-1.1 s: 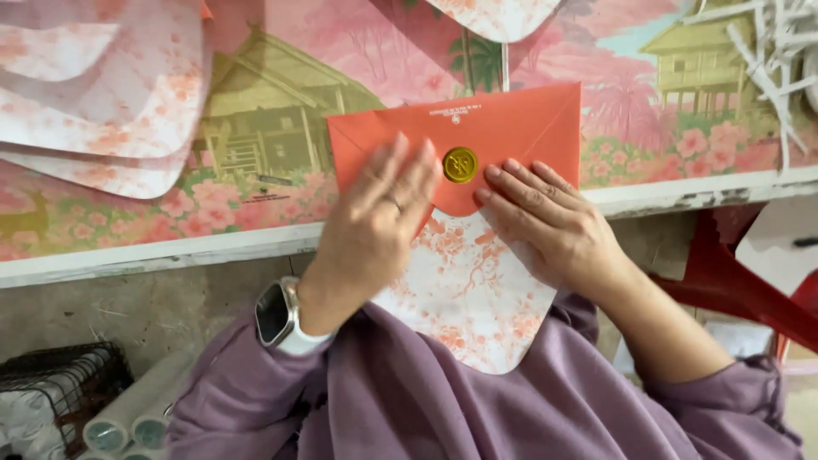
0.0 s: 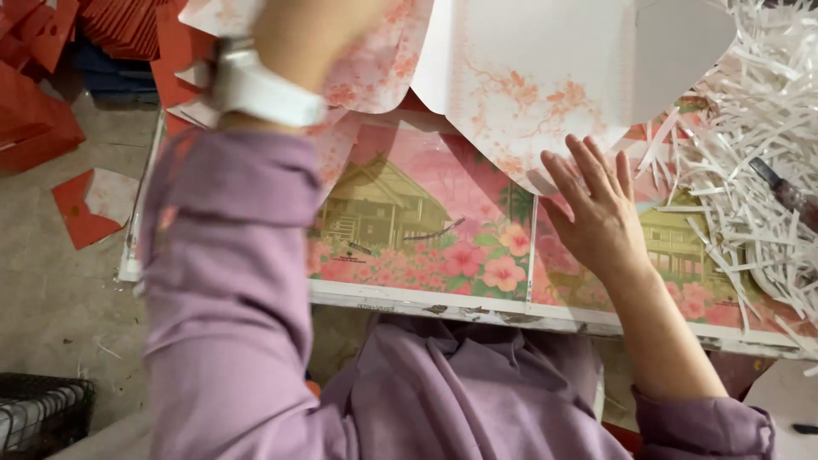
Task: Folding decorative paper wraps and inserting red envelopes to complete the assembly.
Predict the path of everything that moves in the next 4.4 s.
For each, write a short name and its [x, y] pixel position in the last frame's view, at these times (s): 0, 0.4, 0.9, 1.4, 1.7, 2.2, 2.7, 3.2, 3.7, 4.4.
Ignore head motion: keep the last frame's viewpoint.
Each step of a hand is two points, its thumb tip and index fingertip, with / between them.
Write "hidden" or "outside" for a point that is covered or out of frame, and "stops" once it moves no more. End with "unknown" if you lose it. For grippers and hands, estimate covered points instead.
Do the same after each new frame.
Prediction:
red envelope with gold seal and floral flap: [337, 82] [269, 1] outside stops
stack of white floral unfolded envelope sheets: [543, 64] [543, 64] [569, 71] [559, 67] [543, 85] [539, 98] [536, 111] [535, 123] [537, 128] [540, 134]
right hand: [547, 198]/[547, 157] [560, 182]/[548, 149] [635, 172]/[597, 167] [583, 234]/[558, 186] [611, 21]/[618, 2] [597, 43]/[609, 24] outside/[607, 18] [599, 24]/[608, 26] [587, 32]/[596, 19] [586, 27]/[595, 14]

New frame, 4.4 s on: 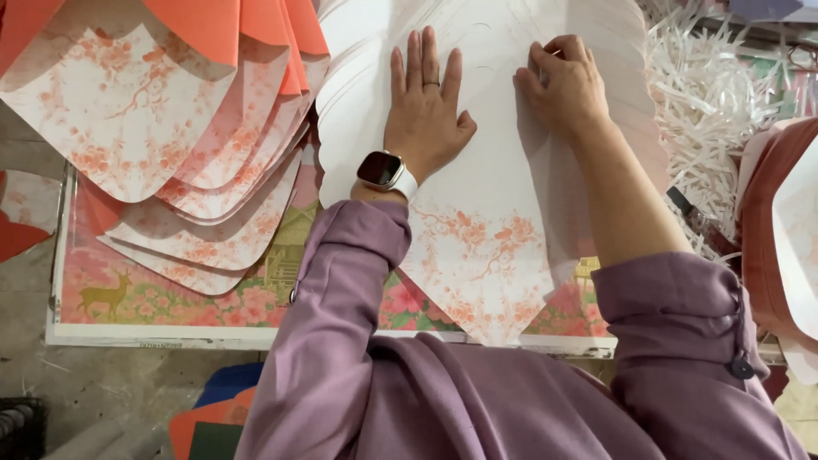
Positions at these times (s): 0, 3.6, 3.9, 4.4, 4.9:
stack of white floral unfolded envelope sheets: [486, 156] [482, 186] stops
left hand: [467, 112]/[455, 53] [482, 157]/[459, 97] [484, 158]/[461, 97] [488, 166]/[466, 106] [484, 172]/[462, 112]
right hand: [522, 71]/[531, 53] [535, 22]/[538, 31] [516, 23]/[524, 23] [507, 33]/[537, 55] [504, 36]/[519, 26]

